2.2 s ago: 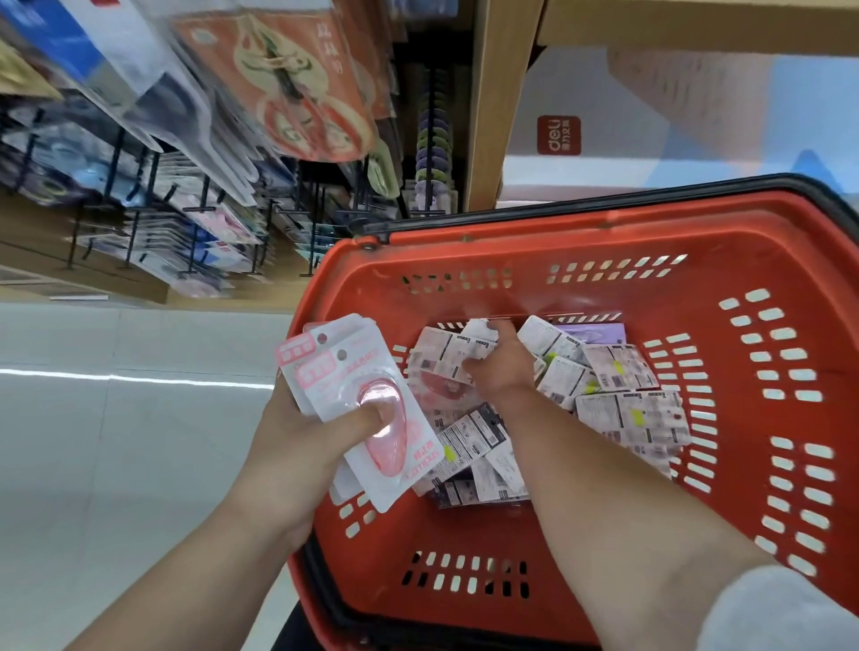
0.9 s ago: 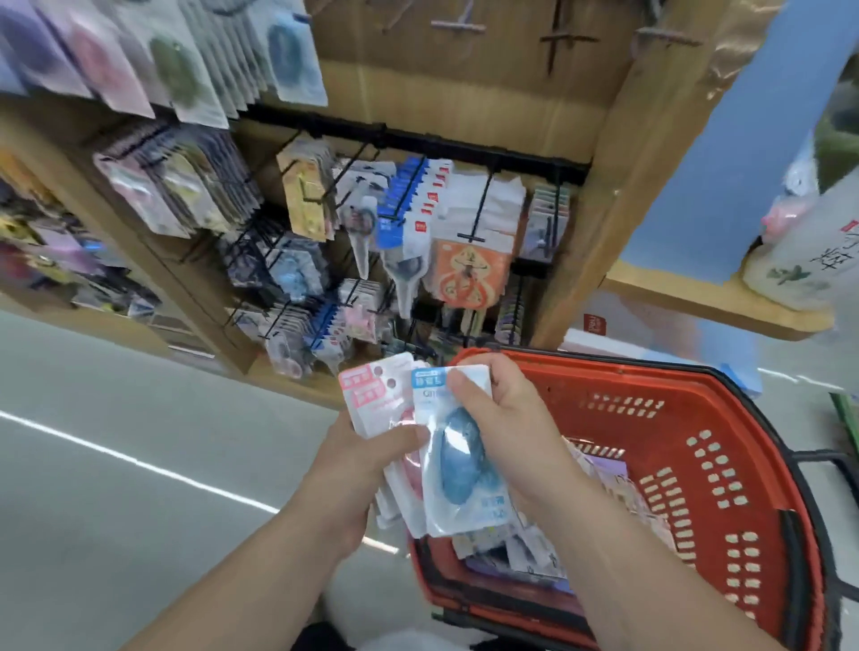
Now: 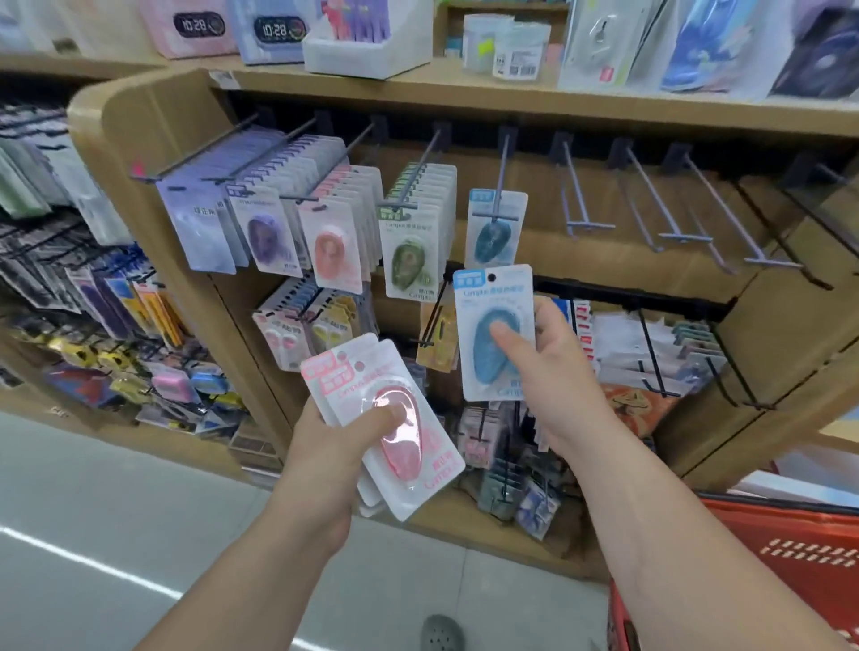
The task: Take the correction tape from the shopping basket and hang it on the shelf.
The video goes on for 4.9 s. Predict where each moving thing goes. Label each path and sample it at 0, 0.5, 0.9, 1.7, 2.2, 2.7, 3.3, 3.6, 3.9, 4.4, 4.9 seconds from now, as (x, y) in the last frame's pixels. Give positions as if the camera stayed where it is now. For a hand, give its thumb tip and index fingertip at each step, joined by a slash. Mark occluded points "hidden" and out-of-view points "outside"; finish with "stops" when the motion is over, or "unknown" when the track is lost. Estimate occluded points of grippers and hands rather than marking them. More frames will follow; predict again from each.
blue correction tape pack: (494, 333) (493, 261) (493, 238) stops
pink correction tape pack: (399, 432) (430, 325) (435, 292) (376, 275) (285, 235) (295, 238) (238, 191) (238, 191) hidden hidden hidden
pink correction tape pack: hidden hidden hidden (314, 326) (209, 303) (217, 291) (231, 275) (270, 275) (305, 261) (321, 249) (283, 224)
left hand: (402, 414)/(388, 384) (429, 330)/(418, 314) (435, 307)/(433, 292) (348, 323)/(342, 303) (225, 303)/(229, 281) (231, 293)/(249, 274) (267, 286)/(279, 269) (252, 287)/(271, 261) (237, 284)/(254, 262) (227, 278)/(245, 258) (252, 280)/(258, 263)
right hand: (495, 320)/(497, 304) (495, 251)/(495, 249) (511, 253)/(518, 257) (385, 293)/(385, 288) (314, 252)/(318, 243) (323, 247)/(330, 245) (222, 294)/(260, 270) (271, 285)/(297, 277) (307, 275)/(326, 259) (320, 257)/(334, 251) (244, 283)/(276, 272)

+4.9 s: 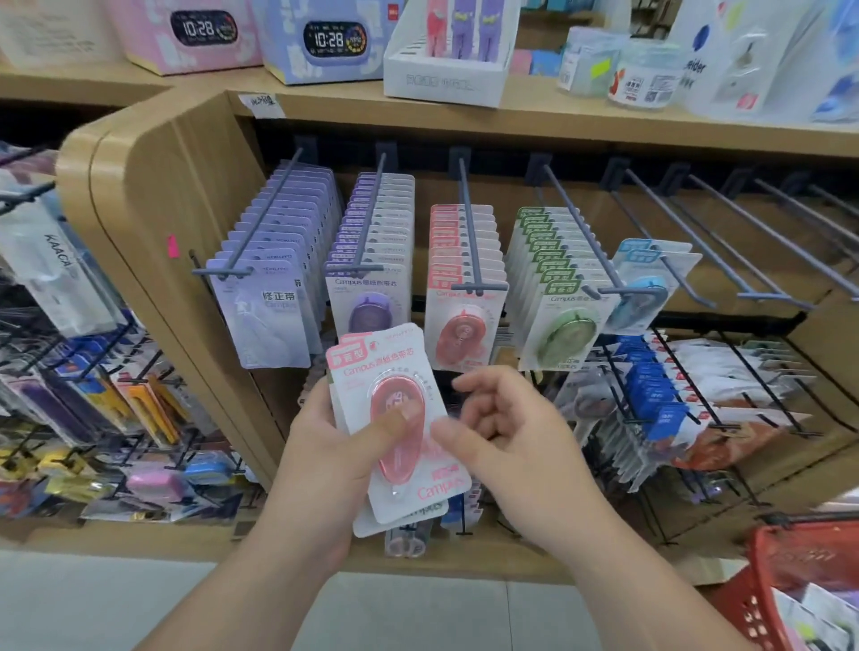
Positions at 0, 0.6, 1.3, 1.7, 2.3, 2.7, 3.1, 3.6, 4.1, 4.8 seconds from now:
pink correction tape pack: (396, 423) (479, 362) (476, 319) (476, 319) (476, 319) (476, 319) hidden hidden hidden hidden
green correction tape pack: hidden (389, 437) (411, 420) (504, 411) (566, 415) (581, 390) (584, 358) (591, 360) (577, 344) (572, 339)
pink correction tape pack: hidden (364, 342) (430, 324) (488, 321) (531, 333) (513, 413) (473, 388) (461, 360) (457, 350) (451, 340)
left hand: (430, 412)/(395, 370) (395, 418)/(386, 375) (420, 414)/(408, 361) (536, 424)/(490, 374) (578, 412)/(558, 382) (548, 406)/(529, 370) (498, 382)/(477, 348) (484, 347)/(471, 339) (469, 338)/(465, 327) (458, 333)/(458, 333)
right hand: (432, 423)/(453, 392) (478, 377)/(485, 361) (497, 362)/(509, 343) (516, 440)/(521, 398) (579, 429)/(594, 368) (595, 404)/(604, 367) (591, 367)/(609, 333) (599, 369)/(619, 336) (582, 351)/(593, 326) (577, 345)/(580, 326)

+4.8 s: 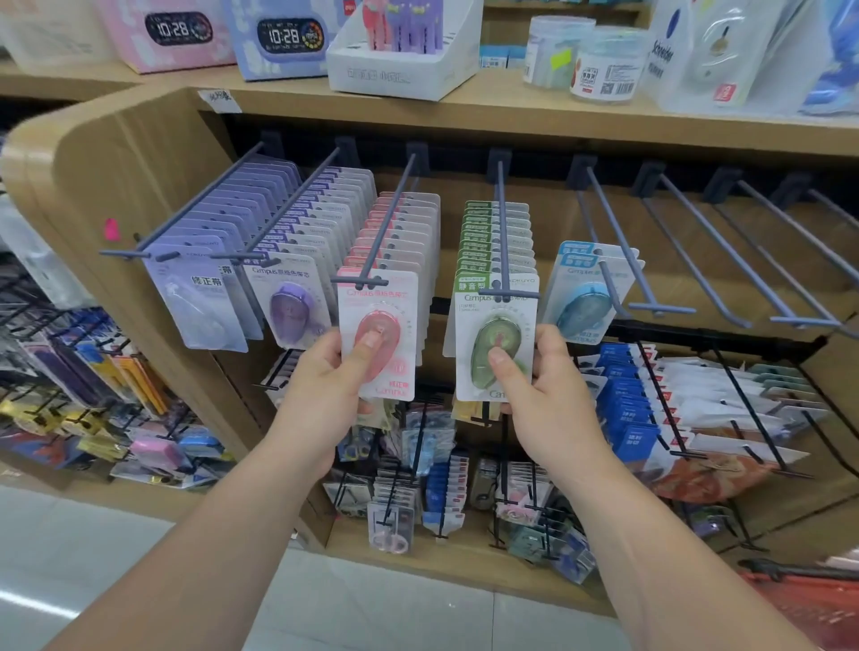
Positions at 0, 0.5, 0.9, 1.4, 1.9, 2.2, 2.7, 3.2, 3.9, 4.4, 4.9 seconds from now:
left hand: (372, 328)/(380, 329) (416, 372)/(418, 395) (643, 567)/(631, 560) outside outside/(720, 647) outside/(718, 647) outside/(722, 647) outside outside outside outside
right hand: (494, 350)/(500, 331) (540, 393)/(551, 384) outside outside outside outside outside outside outside outside outside

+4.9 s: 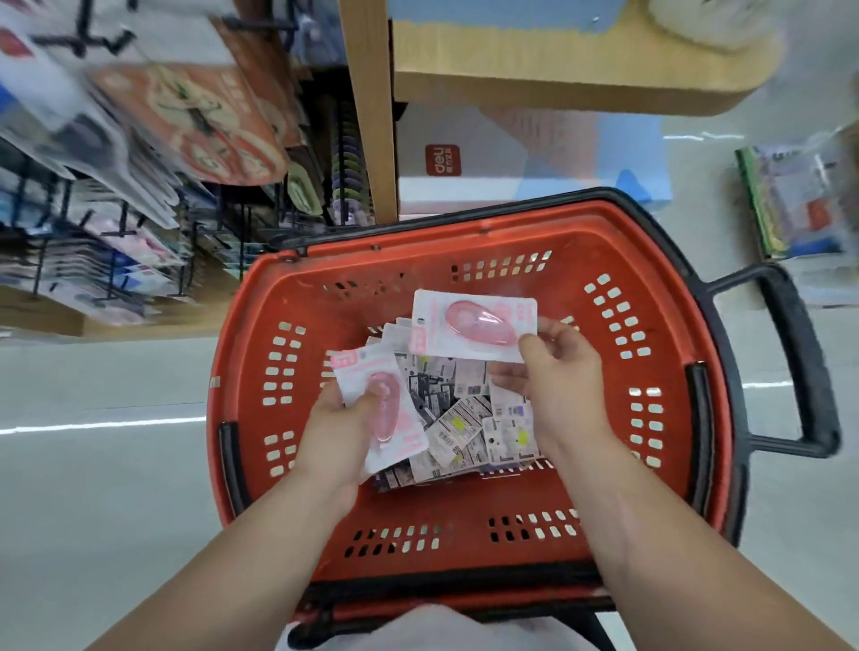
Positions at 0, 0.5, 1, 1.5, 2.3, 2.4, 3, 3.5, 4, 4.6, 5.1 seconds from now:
pink correction tape pack: (474, 325) (409, 355) (369, 373) (375, 378) hidden hidden hidden hidden hidden hidden hidden
pink correction tape pack: hidden (554, 391) (525, 384) (493, 361) (408, 413) (396, 403) (342, 384) (361, 409) (371, 373) (334, 383) (347, 370)
blue correction tape pack: hidden hidden hidden hidden hidden hidden (479, 379) (471, 372) (406, 410) (369, 416) (395, 401)
blue correction tape pack: hidden hidden hidden hidden hidden hidden hidden hidden hidden (532, 387) (443, 388)
left hand: (386, 383)/(384, 372) (420, 358)/(413, 336) (380, 374)/(370, 348) (387, 381)/(377, 351) (422, 390)/(409, 361) (417, 393)/(401, 362) (352, 377)/(345, 345) (383, 392)/(349, 365) (422, 401)/(411, 370) (383, 407)/(371, 384) (408, 384)/(381, 360)
right hand: (522, 341)/(524, 324) (425, 399)/(437, 399) (514, 359)/(529, 392) (501, 349)/(503, 360) (422, 376)/(435, 380) (445, 365)/(440, 376) (462, 347)/(509, 374) (487, 392)/(484, 378) (421, 417)/(428, 423) (507, 435)/(513, 411) (441, 362)/(448, 385)

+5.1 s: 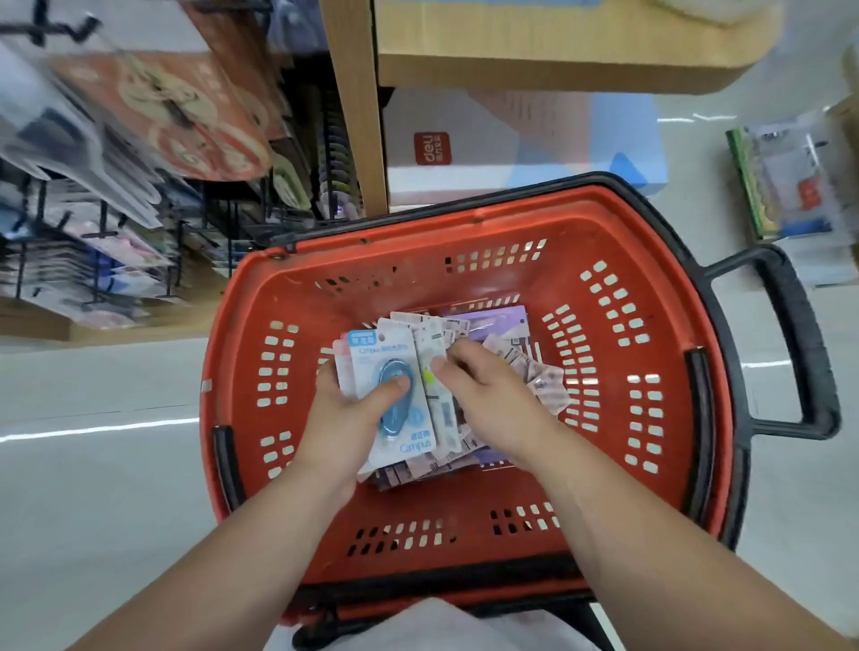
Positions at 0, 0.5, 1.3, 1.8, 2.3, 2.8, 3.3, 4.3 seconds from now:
blue correction tape pack: (392, 397) (414, 378) (368, 351) (324, 363) (313, 342) (307, 352) hidden hidden
blue correction tape pack: (440, 383) (463, 373) (414, 393) (372, 403) (367, 379) (359, 386) (317, 384) (283, 374)
blue correction tape pack: hidden hidden (553, 389) (540, 382) (506, 333) (428, 431) (368, 415) (352, 405)
left hand: (405, 380)/(376, 356) (429, 359)/(408, 333) (423, 384)/(401, 348) (374, 396)/(362, 360) (374, 371)/(340, 338) (379, 396)/(343, 336) (379, 411)/(359, 364) (353, 398)/(315, 355)
right hand: (437, 356)/(446, 380) (470, 368)/(441, 344) (459, 341)/(438, 347) (509, 395)/(525, 410) (499, 331)/(512, 323) (455, 425)/(442, 388) (381, 397)/(372, 341) (457, 328)/(440, 298)

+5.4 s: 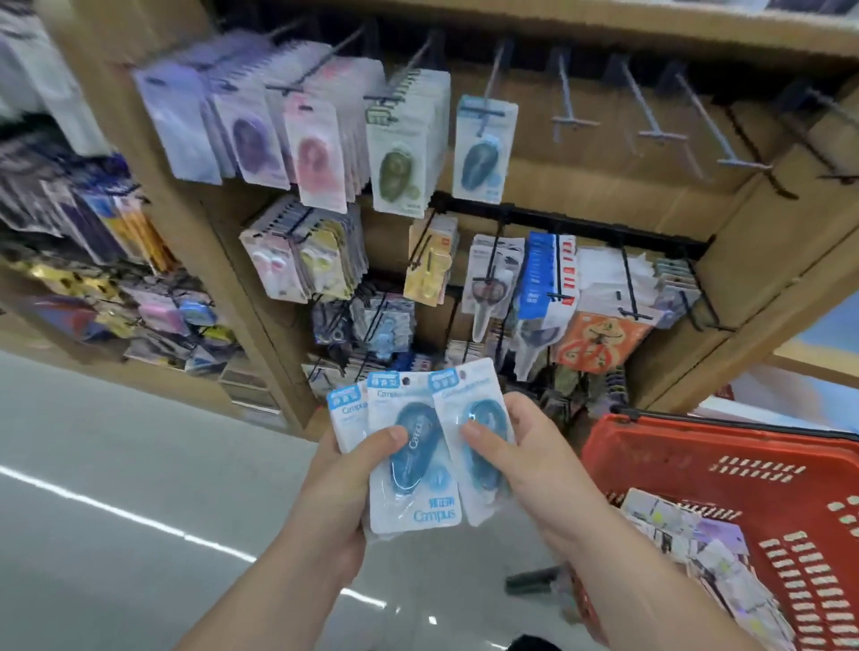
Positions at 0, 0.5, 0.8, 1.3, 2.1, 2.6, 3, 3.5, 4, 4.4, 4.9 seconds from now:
blue correction tape pack: hidden hidden hidden hidden hidden hidden hidden hidden (407, 211) (397, 205) (390, 199)
blue correction tape pack: (349, 419) (283, 263) (331, 208) (365, 187) (400, 234) (388, 229) (393, 217) (418, 210) (478, 193) (483, 187) (481, 169)
blue correction tape pack: (411, 451) (348, 295) (390, 246) (417, 227) (476, 203) (479, 185) (479, 176) (474, 146) hidden hidden hidden
blue correction tape pack: (479, 438) (455, 212) (475, 172) (477, 119) (477, 119) hidden hidden hidden hidden hidden hidden
left hand: (410, 444)/(402, 402) (334, 281)/(328, 258) (381, 227)/(377, 217) (407, 211)/(406, 198) (408, 217)/(401, 202) (394, 216)/(394, 199) (403, 206)/(403, 191) (427, 203)/(417, 184) (441, 210)/(415, 178) (412, 207)/(404, 177) (404, 206)/(399, 168)
right hand: (456, 424)/(471, 413) (463, 224)/(465, 204) (480, 186)/(482, 171) (499, 181)/(516, 180) (475, 207)/(479, 183) (474, 195)/(485, 170) (476, 180)/(483, 177) (403, 220)/(425, 192) (468, 201)/(482, 186) (479, 201)/(494, 177) (478, 193)/(503, 190)

